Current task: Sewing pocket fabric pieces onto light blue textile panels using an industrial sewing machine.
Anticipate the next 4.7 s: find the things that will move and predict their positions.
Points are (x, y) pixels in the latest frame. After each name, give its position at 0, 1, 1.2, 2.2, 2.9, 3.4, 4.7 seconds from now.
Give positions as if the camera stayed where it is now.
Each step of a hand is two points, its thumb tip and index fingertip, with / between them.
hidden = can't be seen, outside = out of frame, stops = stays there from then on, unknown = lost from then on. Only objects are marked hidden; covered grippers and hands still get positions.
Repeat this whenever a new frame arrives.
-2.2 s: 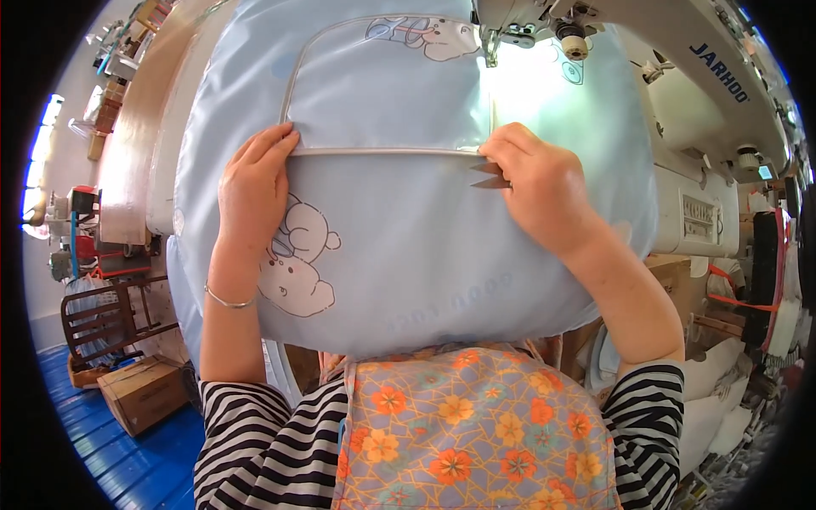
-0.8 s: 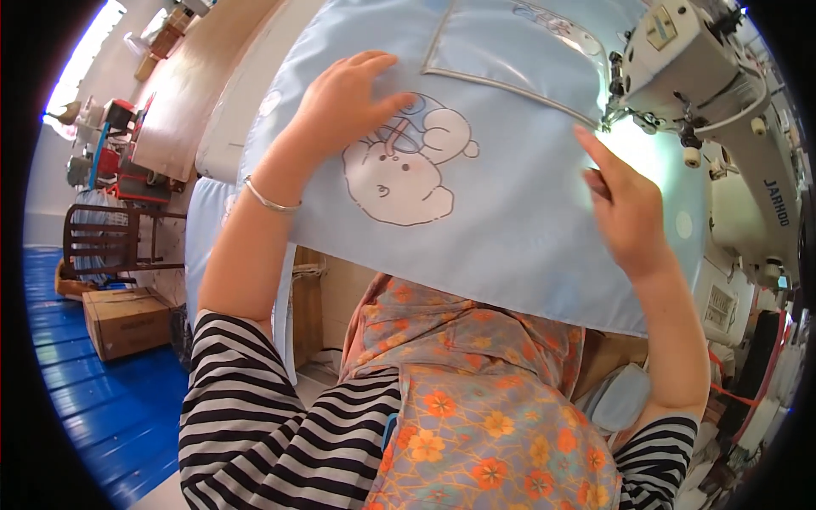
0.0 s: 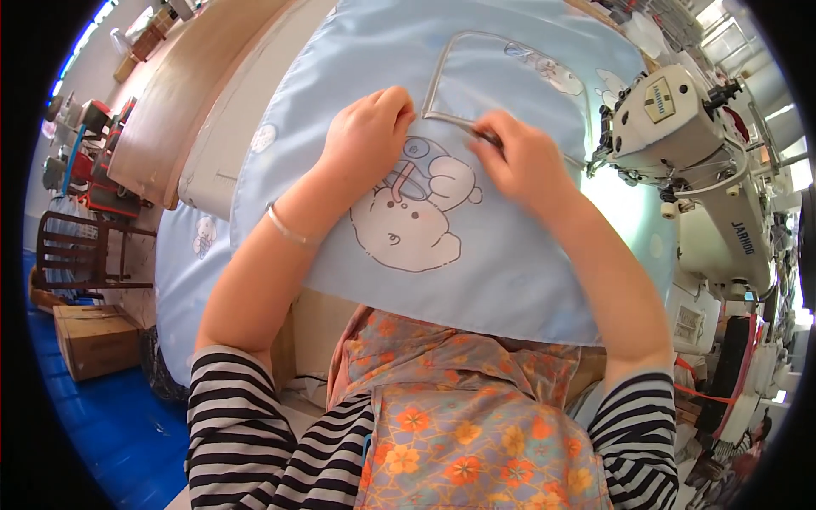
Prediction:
light blue printed fabric panel with pocket: (472, 147) (479, 65) (475, 34) hidden hidden hidden hidden
light blue printed fabric panel: (191, 268) (191, 268) (191, 268) (216, 298) (187, 304) (325, 227) (464, 259)
dark metal thread snips: (486, 135) (646, 197) (663, 207) (616, 311) (607, 304) (592, 243) (586, 302)
left hand: (404, 120)/(402, 116) (460, 180)/(463, 170) (458, 116)/(461, 105) (255, 310)/(241, 301) (168, 266)/(169, 266) (541, 125)/(540, 122) (549, 176)/(565, 151)
right hand: (475, 145)/(481, 132) (633, 198)/(647, 184) (656, 202)/(658, 188) (607, 293)/(604, 277) (599, 286)/(595, 272) (571, 241)/(582, 203) (576, 299)/(575, 281)

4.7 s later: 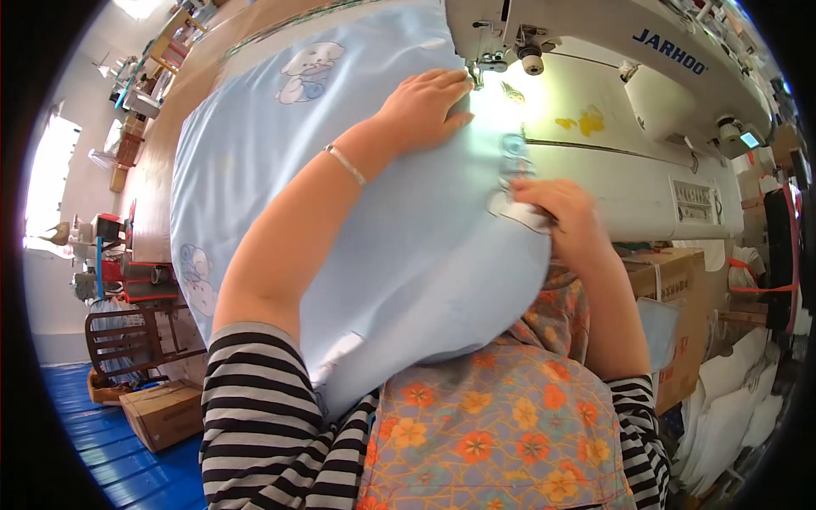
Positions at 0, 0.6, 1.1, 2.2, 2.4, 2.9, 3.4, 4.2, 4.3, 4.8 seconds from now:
light blue printed fabric panel: (370, 210) (405, 204) (402, 179) (463, 198) (486, 207) (480, 209) (513, 224) (416, 214) stops
gray-trimmed light blue pocket piece: (654, 331) (654, 331) (654, 331) (654, 331) (654, 331) (648, 334) (682, 314) (401, 240) (406, 250) (403, 272)
dark metal thread snips: (544, 214) hidden hidden hidden hidden hidden hidden hidden hidden (542, 180)
left hand: (460, 111)/(468, 83) (235, 147)/(206, 151) (236, 116)/(228, 114) (405, 162)/(408, 118) (489, 245)/(509, 196) (495, 313)/(520, 298) (534, 343)/(553, 328) (486, 162)/(485, 150) (487, 162)/(486, 153) (471, 184)/(477, 181)
right hand: (532, 215)/(521, 196) (618, 295)/(610, 283) (632, 260)/(629, 248) (630, 299)/(626, 281) (619, 322)/(613, 308) (615, 338)/(620, 336) (689, 289)/(691, 291) (499, 228)/(486, 209) (515, 200)/(505, 180) (501, 186)/(499, 179)

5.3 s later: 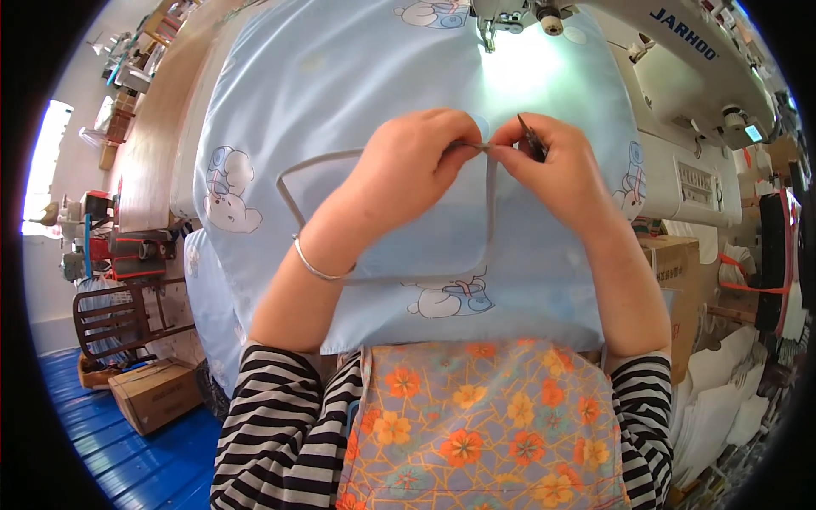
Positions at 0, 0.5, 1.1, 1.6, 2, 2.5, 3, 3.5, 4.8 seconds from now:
light blue printed fabric panel: (421, 166) (420, 153) (421, 148) (421, 149) (426, 140) (413, 138) (431, 132) (437, 136) (431, 99)
gray-trimmed light blue pocket piece: (395, 217) (398, 127) (400, 124) (400, 117) (403, 99) (391, 87) (398, 92) (403, 91) (389, 47)
dark metal thread snips: (532, 139) (518, 59) (525, 108) (515, 144) (511, 143) (516, 148) (522, 165) (639, 278) (619, 309)
left hand: (465, 146)/(471, 139) (488, 100)/(492, 71) (487, 90)/(487, 70) (483, 89)/(487, 69) (363, 134)/(367, 107) (320, 142)/(317, 131) (482, 126)/(502, 96) (481, 138)/(499, 109) (468, 70)/(481, 65)
right hand: (500, 152)/(504, 150) (506, 69)/(511, 65) (528, 107)/(511, 86) (522, 141)/(501, 119) (524, 140)/(500, 115) (522, 141)/(501, 123) (533, 159)/(508, 139) (617, 274)/(622, 264) (615, 277)/(631, 271)

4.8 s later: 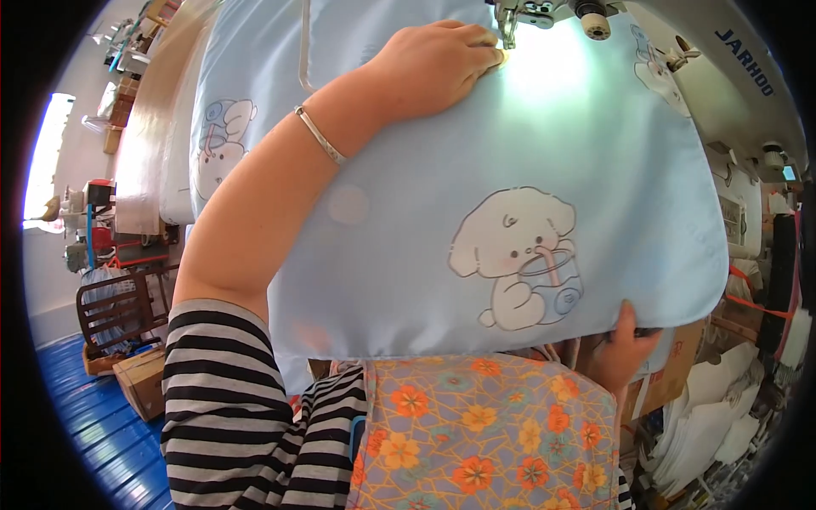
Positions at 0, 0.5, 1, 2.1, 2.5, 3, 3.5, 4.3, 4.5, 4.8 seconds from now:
light blue printed fabric panel: (440, 96) (439, 108) (439, 115) (453, 124) (455, 120) (457, 107) (460, 92) (458, 85) (458, 87) (461, 80)
gray-trimmed light blue pocket piece: (389, 36) (380, 56) (379, 62) (388, 80) (398, 75) (406, 68) (413, 55) (413, 37) (411, 40) (415, 34)
dark metal thread snips: (627, 334) (658, 292) (686, 242) (679, 284) (675, 298) (643, 319) (614, 334) (605, 324) (611, 326) (638, 309)
left hand: (484, 64)/(499, 57) (489, 72)/(500, 59) (492, 72)/(495, 62) (495, 75)/(495, 60) (502, 108)/(506, 84) (505, 115)/(511, 84) (511, 117)/(512, 79) (474, 120)/(495, 107) (480, 130)/(496, 111) (485, 121)/(502, 95)
right hand: (627, 302)/(644, 294) (653, 265)/(673, 250) (669, 225)/(688, 195) (679, 249)/(672, 226) (666, 281)/(674, 251) (644, 293)/(665, 278) (639, 305)/(639, 306) (625, 296)/(633, 291) (628, 298)/(638, 289) (649, 278)/(658, 271)

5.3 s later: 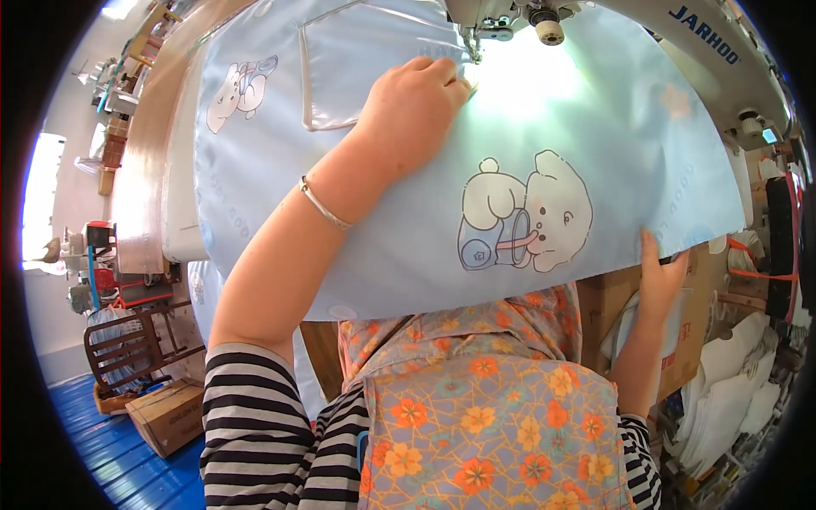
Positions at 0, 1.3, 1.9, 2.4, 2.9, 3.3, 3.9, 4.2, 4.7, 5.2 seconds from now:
light blue printed fabric panel: (427, 102) (400, 102) (395, 124) (405, 155) (412, 162) (393, 170) (406, 189) (402, 163) (403, 127) (387, 102)
gray-trimmed light blue pocket piece: (376, 61) (364, 62) (354, 73) (360, 102) (373, 105) (371, 104) (376, 103) (372, 84) (379, 49) (378, 35)
dark metal thread snips: (668, 258) (677, 183) (566, 288) (576, 245) (582, 195) (585, 153) (500, 174) (501, 154) (498, 108) (514, 97)
left hand: (444, 103)/(461, 84) (437, 101)/(452, 84) (424, 69)/(440, 65) (448, 104)/(460, 80) (475, 113)/(472, 85) (424, 184)/(431, 151) (279, 190)/(288, 170) (278, 168)/(290, 150) (283, 120)/(295, 110) (291, 89)/(301, 80)
right hand: (653, 230)/(670, 219) (658, 169)/(673, 141) (542, 269)/(541, 246) (620, 244)/(616, 232) (653, 168)/(646, 158) (572, 142)/(559, 117) (506, 169)/(493, 157) (506, 150)/(487, 133) (504, 109)/(485, 90) (516, 96)/(496, 80)

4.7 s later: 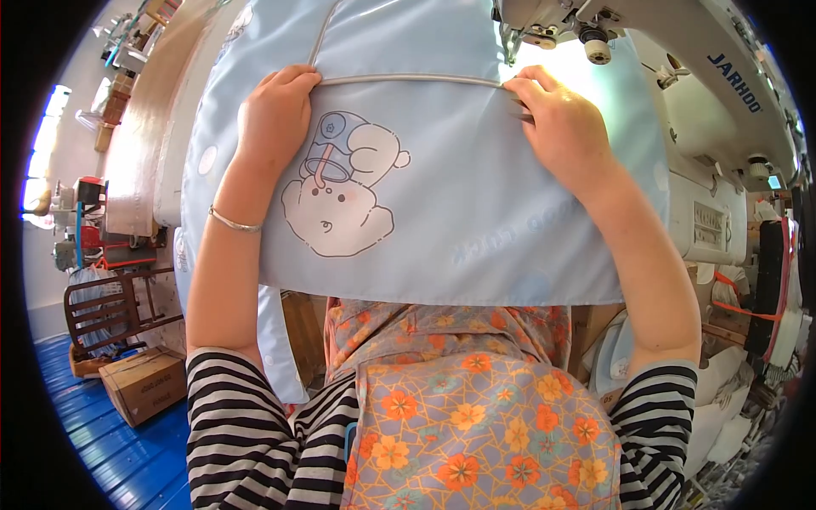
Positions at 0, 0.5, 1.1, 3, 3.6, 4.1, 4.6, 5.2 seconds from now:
light blue printed fabric panel: (427, 115) (413, 87) (373, 98) outside outside outside hidden hidden
gray-trimmed light blue pocket piece: (414, 32) (414, 18) (386, 18) outside outside hidden hidden hidden
dark metal thread snips: (524, 111) (540, 103) (479, 114) (659, 123) (653, 135) (651, 131) (612, 206) (645, 203)
left hand: (301, 89)/(315, 80) (314, 59)/(325, 51) (297, 78)/(294, 58) (395, 9)/(399, 6) (304, 33)/(305, 34) (382, 8)/outside (302, 276)/(280, 264) (242, 298)/(246, 303)
right hand: (530, 114)/(514, 92) (542, 103)/(525, 84) (478, 124)/(458, 91) (655, 119)/(650, 101) (643, 124)/(634, 111) (636, 124)/(630, 116) (591, 187)/(585, 164) (633, 191)/(627, 170)

